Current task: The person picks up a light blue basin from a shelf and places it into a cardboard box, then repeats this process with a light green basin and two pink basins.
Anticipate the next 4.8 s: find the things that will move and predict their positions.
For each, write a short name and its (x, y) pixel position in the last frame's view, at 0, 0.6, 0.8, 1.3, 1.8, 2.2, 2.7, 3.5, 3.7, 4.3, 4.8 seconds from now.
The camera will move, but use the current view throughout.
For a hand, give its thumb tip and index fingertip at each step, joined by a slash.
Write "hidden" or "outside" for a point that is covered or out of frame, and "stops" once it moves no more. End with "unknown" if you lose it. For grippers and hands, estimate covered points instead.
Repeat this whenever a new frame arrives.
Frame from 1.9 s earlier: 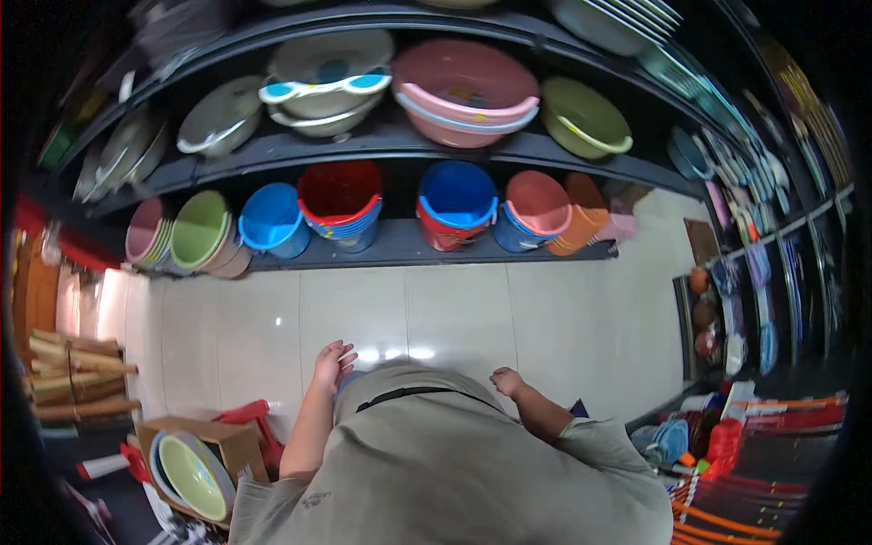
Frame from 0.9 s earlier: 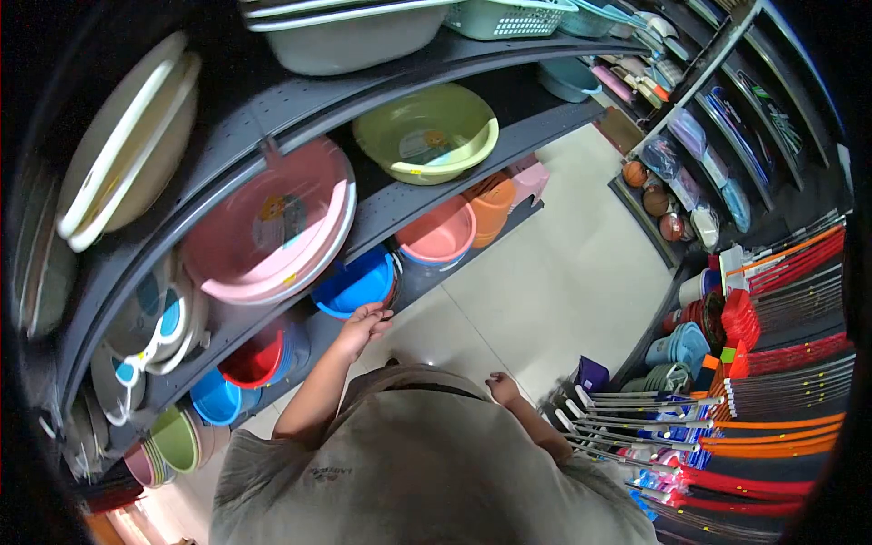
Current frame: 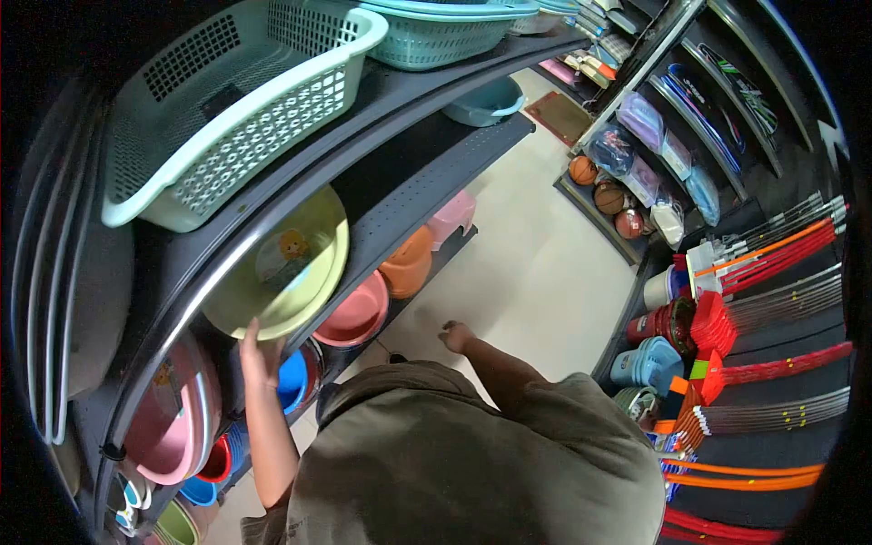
light green basin with cartoon sticker: (279, 264) (296, 284) (321, 296) (342, 382) outside outside outside outside outside outside outside
left hand: (251, 321)/(260, 314) (280, 364)/(278, 353) (304, 381)/(304, 366) (348, 481)/(340, 458) outside outside outside outside outside outside outside
right hand: (438, 335)/(444, 329) (441, 354)/(443, 347) (443, 366)/(440, 360) (434, 375)/(426, 367) (433, 454)/(426, 445) (414, 505)/(408, 498) (360, 525)/(355, 518) outside outside outside outside

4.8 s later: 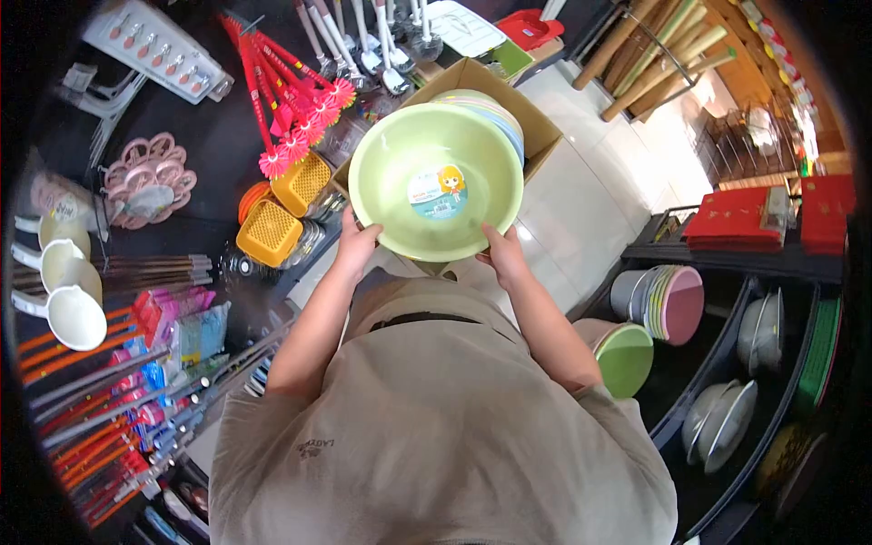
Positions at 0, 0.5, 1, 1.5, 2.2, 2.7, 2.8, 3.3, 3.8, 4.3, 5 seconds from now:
left hand: (380, 226)/(359, 200) (390, 239)/(369, 222) (367, 266)/(351, 256) (324, 309)/(323, 309) (294, 312)/(295, 312) (296, 315)/(299, 315) (297, 312)/(300, 314) (343, 245)/(346, 245) (407, 236)/(385, 243) (430, 248)/(405, 244) (443, 230)/(425, 249)
right hand: (485, 224)/(489, 221) (489, 233)/(494, 225) (495, 261)/(500, 254) (470, 301)/(480, 295) (430, 344)/(438, 345) (435, 337)/(442, 336) (441, 332)/(449, 331) (494, 250)/(493, 255) (502, 182)/(499, 186) (488, 194)/(486, 190) (486, 194)/(487, 188)

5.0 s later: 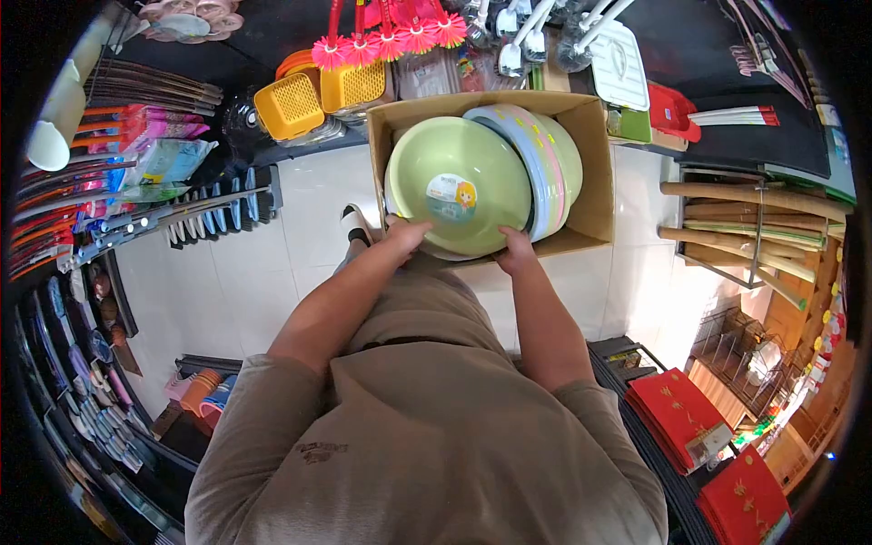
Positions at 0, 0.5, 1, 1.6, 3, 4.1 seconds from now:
nested stack of pastel basins with green top: (456, 208) (460, 209) (464, 228) (490, 202) (476, 186) (496, 173)
left hand: (432, 225)/(404, 225) (431, 218)/(400, 218) (430, 216)/(434, 229) (438, 233)/(457, 241) (439, 247)/(431, 248) (427, 218)/(426, 210)
right hand: (498, 225)/(504, 216) (502, 225)/(518, 211) (520, 208)/(535, 202) (504, 185)/(554, 187) (468, 192)/(502, 154) (495, 219)/(525, 197)

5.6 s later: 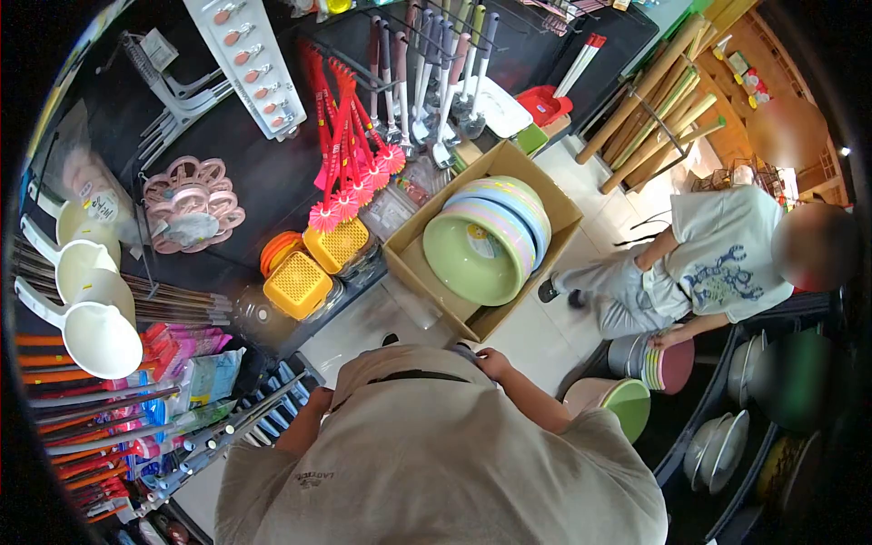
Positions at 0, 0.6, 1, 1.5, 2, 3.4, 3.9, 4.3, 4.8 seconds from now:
left hand: (336, 394)/(335, 394) (385, 331)/(390, 337) (407, 299)/(404, 311) (382, 299)/(373, 296) (420, 322)/(413, 316) (453, 497)/(455, 490) (466, 511)/(465, 506) outside outside
right hand: (475, 359)/(478, 353) (486, 371)/(489, 367) (489, 380)/(494, 380) (376, 421)/(378, 424) (341, 420)/(340, 419) (361, 543)/(357, 537) (349, 536)/(345, 529) (327, 532)/(328, 532) outside

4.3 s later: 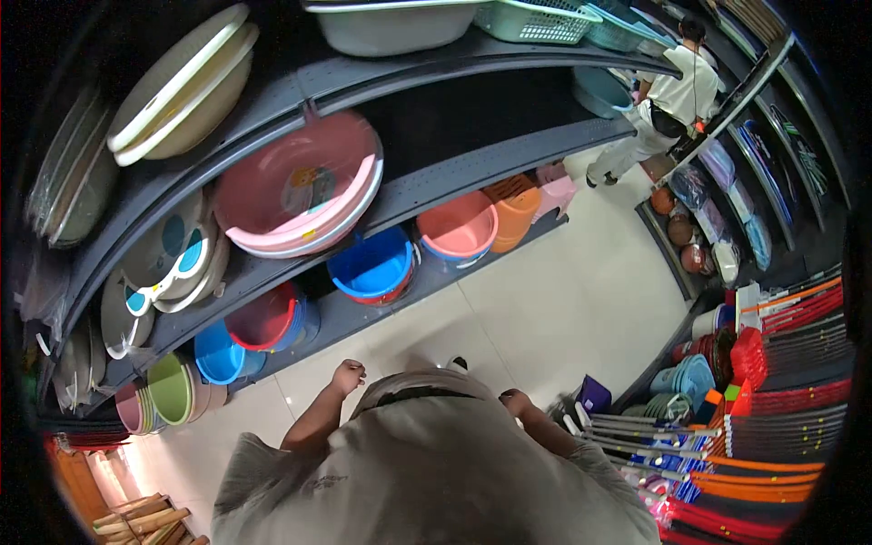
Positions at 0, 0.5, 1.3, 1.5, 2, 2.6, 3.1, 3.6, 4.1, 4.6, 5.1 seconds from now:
pink basin with cartoon sticker: (297, 181) (297, 181) (296, 178) (295, 180) (305, 190) (280, 183) (285, 177) (298, 197) (330, 186) (318, 427) outside
left hand: (361, 368)/(361, 368) (293, 313)/(289, 307) (240, 223)/(233, 221) (239, 217)/(239, 223) (237, 215)/(240, 216) (204, 213)/(206, 208) (192, 217)/(198, 202) (197, 260)/(188, 238) (220, 272)/(207, 251) (346, 517)/(282, 528) outside
right hand: (497, 402)/(497, 393) (465, 290)/(465, 287) (349, 178)/(377, 151) (343, 176)/(378, 149) (346, 173)/(377, 146) (334, 146)/(363, 111) (338, 189)/(354, 137) (398, 222)/(393, 170) (447, 236)/(426, 185) (481, 376)/(422, 334) outside/(338, 527)

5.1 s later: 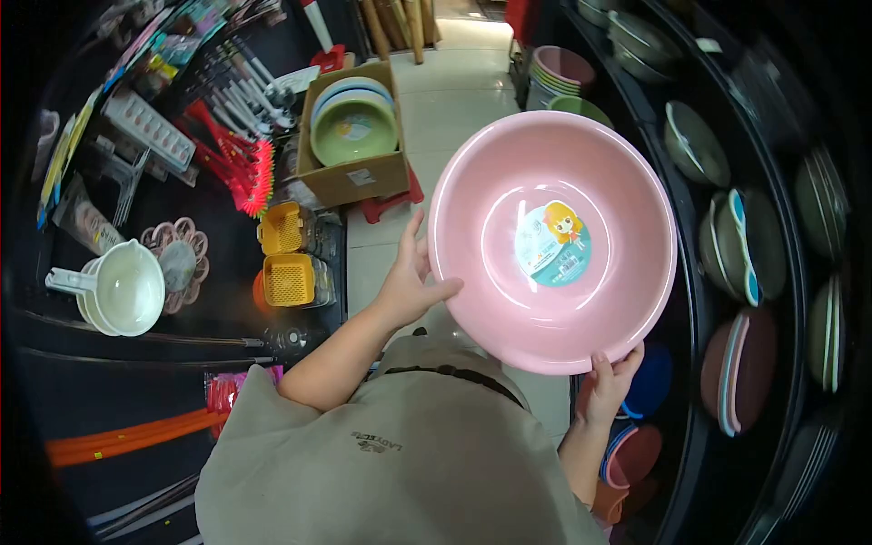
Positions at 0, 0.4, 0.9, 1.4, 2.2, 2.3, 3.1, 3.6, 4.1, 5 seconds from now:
pink basin with cartoon sticker: (552, 243) (437, 192) (410, 155) (376, 146) (355, 130) (354, 129) (356, 124) (355, 124) (359, 116) hidden
left hand: (460, 284)/(422, 211) (337, 215)/(330, 188) (348, 179)/(335, 165) (336, 176)/(320, 170) (316, 152)/(310, 144) (316, 155)/(310, 148) (317, 144)/(306, 150) (312, 155)/(319, 163) (385, 185)/(391, 199) (551, 229)/(545, 231)
right hand: (596, 353)/(630, 327) (501, 260)/(530, 231) (477, 161)/(485, 148) (438, 135)/(440, 126) (388, 136)/(400, 131) (387, 133)/(399, 127) (393, 128)/(417, 136) (435, 183)/(447, 190) (499, 324)/(497, 331) (511, 362)/(508, 369)

